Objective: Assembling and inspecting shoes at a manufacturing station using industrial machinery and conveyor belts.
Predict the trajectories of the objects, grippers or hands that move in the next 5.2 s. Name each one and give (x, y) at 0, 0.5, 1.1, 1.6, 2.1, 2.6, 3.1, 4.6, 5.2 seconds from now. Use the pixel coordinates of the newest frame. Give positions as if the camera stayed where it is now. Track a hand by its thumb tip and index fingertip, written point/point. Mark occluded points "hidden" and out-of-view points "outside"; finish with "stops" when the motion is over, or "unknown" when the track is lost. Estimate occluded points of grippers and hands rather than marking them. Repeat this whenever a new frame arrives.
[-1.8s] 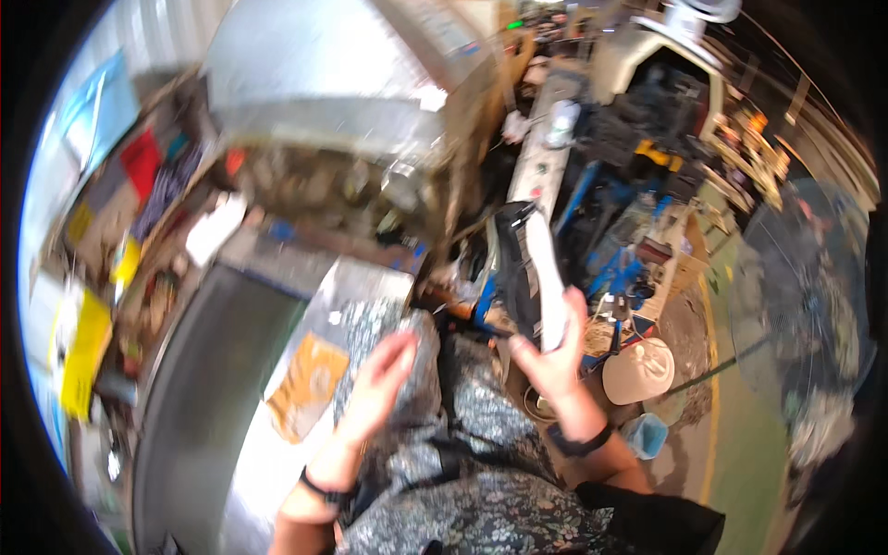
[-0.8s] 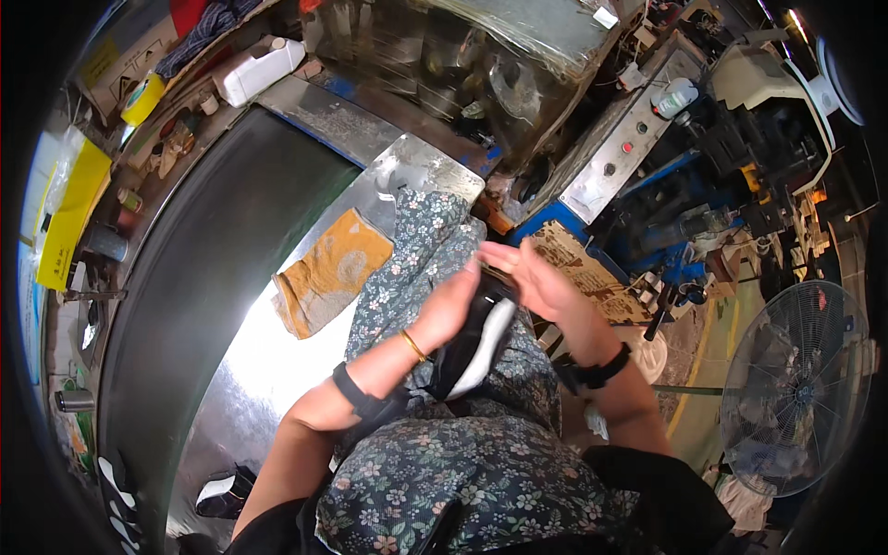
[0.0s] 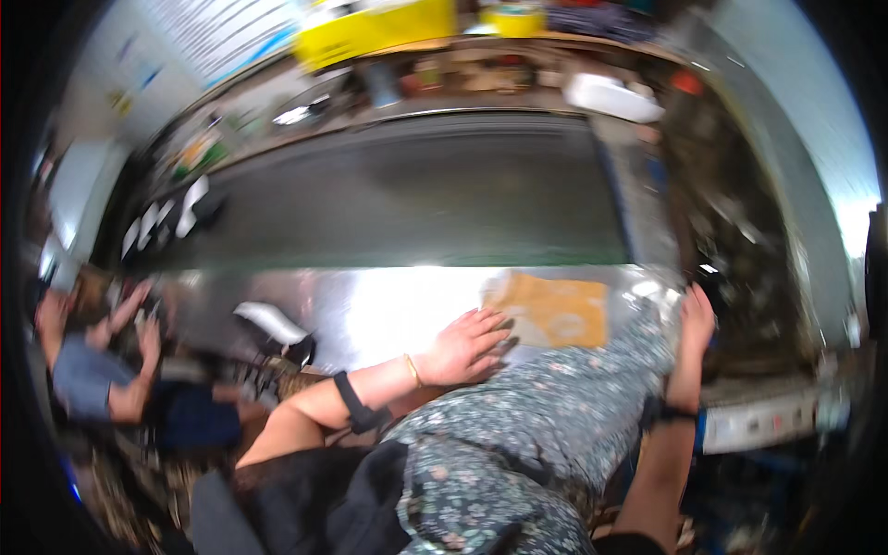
black shoe with white insole: (277, 332) (275, 346) (642, 447) (586, 457) (581, 446) (581, 440) (573, 435) (595, 408) (573, 430)
left hand: (488, 361)/(499, 331) (245, 307)/(245, 313) (583, 403)/(612, 398) (627, 419)/(637, 406) (619, 380)/(622, 392) (608, 405)/(622, 391) (610, 403)/(614, 391) (556, 415)/(544, 399) (526, 445)/(552, 421)
right hand: (684, 296)/(685, 286) (577, 402)/(572, 394) (710, 443)/(723, 415) (611, 437)/(629, 420) (615, 401)/(615, 398) (624, 440)/(603, 424) (593, 422)/(594, 430) (616, 403)/(615, 394) (648, 450)/(630, 447)

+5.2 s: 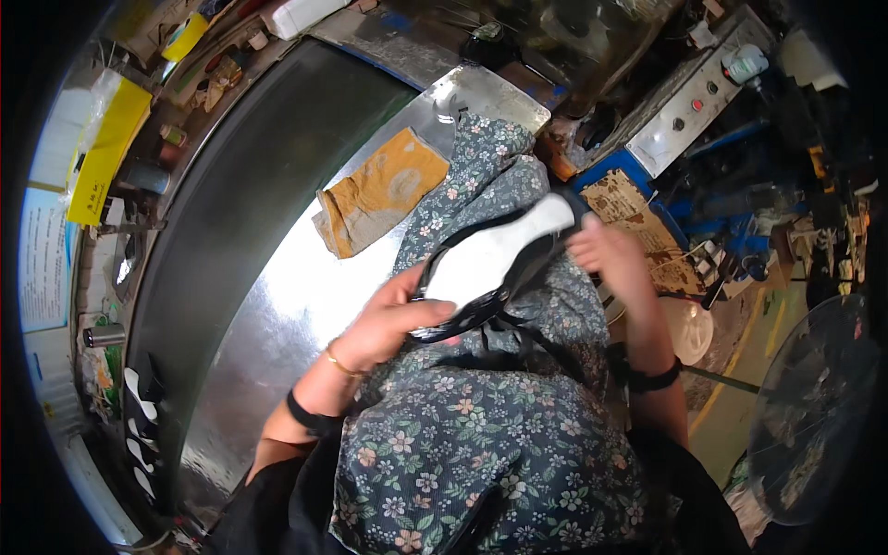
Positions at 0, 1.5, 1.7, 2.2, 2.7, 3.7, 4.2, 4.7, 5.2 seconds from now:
black shoe with white insole: (495, 262) (518, 238) (596, 226) (822, 205) (819, 204) (809, 198) (817, 178) (820, 170) (822, 171)
left hand: (450, 312)/(462, 271) (486, 176)/(512, 189) (503, 206)/(506, 198) (485, 268)/(485, 264) (490, 265)/(489, 263) (483, 254)/(483, 250) stops
right hand: (592, 219)/(577, 232) (524, 292)/(546, 244) (613, 271)/(626, 233) (808, 225)/(823, 213) (805, 225)/(818, 210) (788, 204)/(805, 193) (801, 181)/(814, 176) (806, 172)/(818, 166) (806, 174)/(819, 169)

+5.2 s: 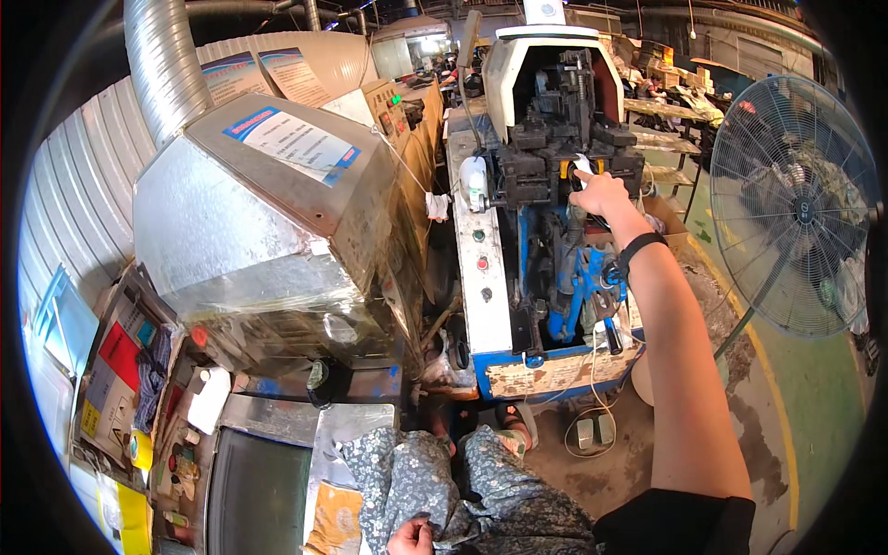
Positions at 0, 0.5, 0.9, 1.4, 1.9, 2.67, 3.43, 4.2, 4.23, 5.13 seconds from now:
black shoe with white insole: (581, 172) (585, 170) (582, 169) (586, 171) (595, 185) (422, 519) (430, 525) outside outside (416, 543)
left hand: (426, 526)/(427, 524) (425, 526)/(427, 523) (427, 525)/(429, 524) (429, 525)/(431, 523) (429, 522)/(429, 520) (362, 462)/(383, 456) (383, 479)/(399, 477) outside/(391, 545) outside/(399, 540) (393, 527)/(404, 520)
right hand: (575, 200)/(580, 172) (578, 192)/(582, 165) (579, 190)/(582, 163) (581, 191)/(584, 163) (587, 219)/(590, 186) (438, 522)/(422, 485) (415, 455)/(396, 469) (419, 508)/(417, 515) (415, 515)/(416, 522) (413, 514)/(408, 504)

